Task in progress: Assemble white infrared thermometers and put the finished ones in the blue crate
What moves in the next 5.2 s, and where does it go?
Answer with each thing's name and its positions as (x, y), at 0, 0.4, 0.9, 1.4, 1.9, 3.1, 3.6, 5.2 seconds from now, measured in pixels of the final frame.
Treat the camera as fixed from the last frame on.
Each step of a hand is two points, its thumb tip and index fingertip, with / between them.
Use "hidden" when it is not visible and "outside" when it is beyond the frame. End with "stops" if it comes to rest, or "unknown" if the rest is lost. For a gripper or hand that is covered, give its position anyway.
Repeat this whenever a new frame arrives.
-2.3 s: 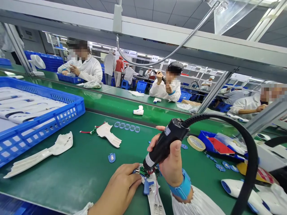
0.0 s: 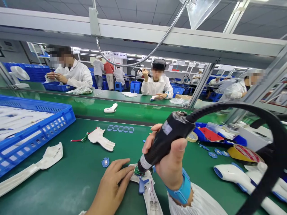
black electric screwdriver: (163, 141) (172, 146) (159, 149) (157, 147) (152, 145) (189, 156) (173, 146) (230, 174)
white thermometer shell with wired circuit board: (149, 190) (150, 191) (150, 190) (151, 192) (151, 193) (149, 191) (149, 191) (155, 193)
left hand: (131, 173)/(136, 167) (134, 176)/(138, 175) (135, 178)/(139, 178) (134, 179)/(138, 177) (135, 179)/(138, 177) (134, 177)/(140, 178) (134, 176)/(139, 178) (140, 169)/(143, 173)
right hand: (183, 141)/(154, 130) (201, 154)/(160, 135) (173, 154)/(149, 140) (165, 151)/(146, 141) (159, 150)/(142, 142) (182, 162)/(156, 139) (167, 148)/(149, 139) unknown

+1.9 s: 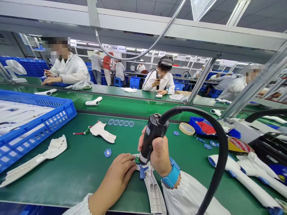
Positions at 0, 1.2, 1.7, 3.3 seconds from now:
black electric screwdriver: (151, 137) (186, 146) (171, 137) (222, 160)
left hand: (135, 167)/(138, 166) (135, 165)/(140, 166) (135, 164)/(139, 166) (140, 158)/(143, 161)
right hand: (159, 138)/(143, 133) (179, 147)/(155, 130) (166, 136)/(149, 130) unknown

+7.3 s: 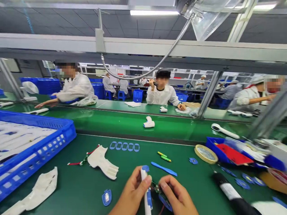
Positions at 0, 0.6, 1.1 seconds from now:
white thermometer shell with wired circuit board: (148, 200) (135, 199) (143, 200)
left hand: (151, 177)/(151, 173) (143, 166)/(150, 168) (149, 191)/(149, 167)
right hand: (160, 180)/(161, 190) (157, 185)/(157, 193) (145, 181)/(143, 183)

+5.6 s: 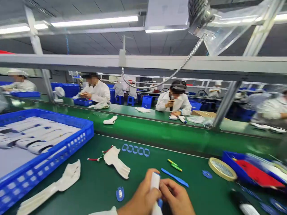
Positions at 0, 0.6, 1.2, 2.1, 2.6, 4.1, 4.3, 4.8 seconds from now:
white thermometer shell with wired circuit board: (156, 203) (155, 214) (143, 211) outside outside (159, 194) stops
small blue plastic cap: hidden (160, 179) (159, 181) (163, 185) (159, 180) (162, 182) stops
left hand: (160, 197)/(162, 176) (159, 197)/(162, 174) (156, 191)/(166, 182) (161, 205)/(164, 176) (158, 202)/(160, 173) (165, 203)/(164, 173) (166, 206)/(164, 174) (164, 205)/(164, 175)
right hand: (159, 183)/(156, 188) (161, 184)/(161, 188) (160, 184)/(164, 193) (164, 192)/(163, 196) (159, 185)/(158, 190) unknown

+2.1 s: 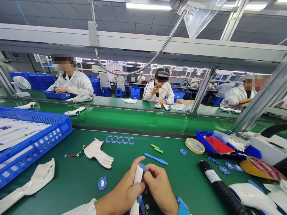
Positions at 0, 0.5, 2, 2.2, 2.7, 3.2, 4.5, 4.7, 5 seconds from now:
white thermometer shell with wired circuit board: (136, 200) (131, 194) (140, 174) (141, 175) (141, 175) (127, 188) (117, 190) (117, 193) (126, 194)
small blue plastic cap: (142, 167) (140, 163) (143, 164) (144, 165) (144, 164) (138, 160) (134, 159) (135, 160) (133, 162)
left hand: (139, 184)/(144, 159) (137, 182)/(142, 157) (145, 181)/(145, 156) (145, 183)/(145, 157) (144, 183)/(146, 158) (138, 176)/(143, 157) (130, 166)/(142, 163) (132, 168)/(142, 162) (137, 165)/(140, 153)
right hand: (142, 173)/(141, 176) (137, 168)/(137, 172) unknown

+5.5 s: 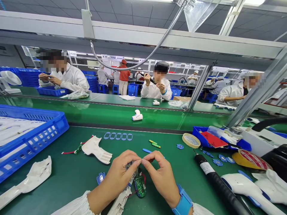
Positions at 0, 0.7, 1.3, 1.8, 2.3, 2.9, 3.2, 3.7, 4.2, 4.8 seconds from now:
white thermometer shell with wired circuit board: (126, 191) (124, 192) (123, 197) (124, 200) (129, 192) (129, 192) (126, 189) (118, 196) (116, 192) (120, 188)
small blue plastic cap: (132, 159) (131, 161) (129, 162) (131, 163) (136, 163) (142, 167) (142, 166) (143, 183) (151, 172) (154, 175)
left hand: (139, 160)/(142, 164) (132, 147)/(137, 151) (130, 144)/(139, 158) (131, 145)/(136, 164) (137, 146)/(137, 156) (145, 152)/(142, 161) (145, 149)/(143, 161) (148, 159)/(148, 167) (141, 150)/(144, 157) (130, 140)/(133, 144)
right hand: (144, 159)/(144, 164) (132, 168)/(130, 155) (130, 165)/(126, 159) (132, 168)/(127, 157) (134, 167)/(126, 158) (135, 172)/(134, 165) (137, 170)/(136, 162) (140, 179)/(138, 182) (145, 173)/(145, 173) (142, 171)/(142, 167)

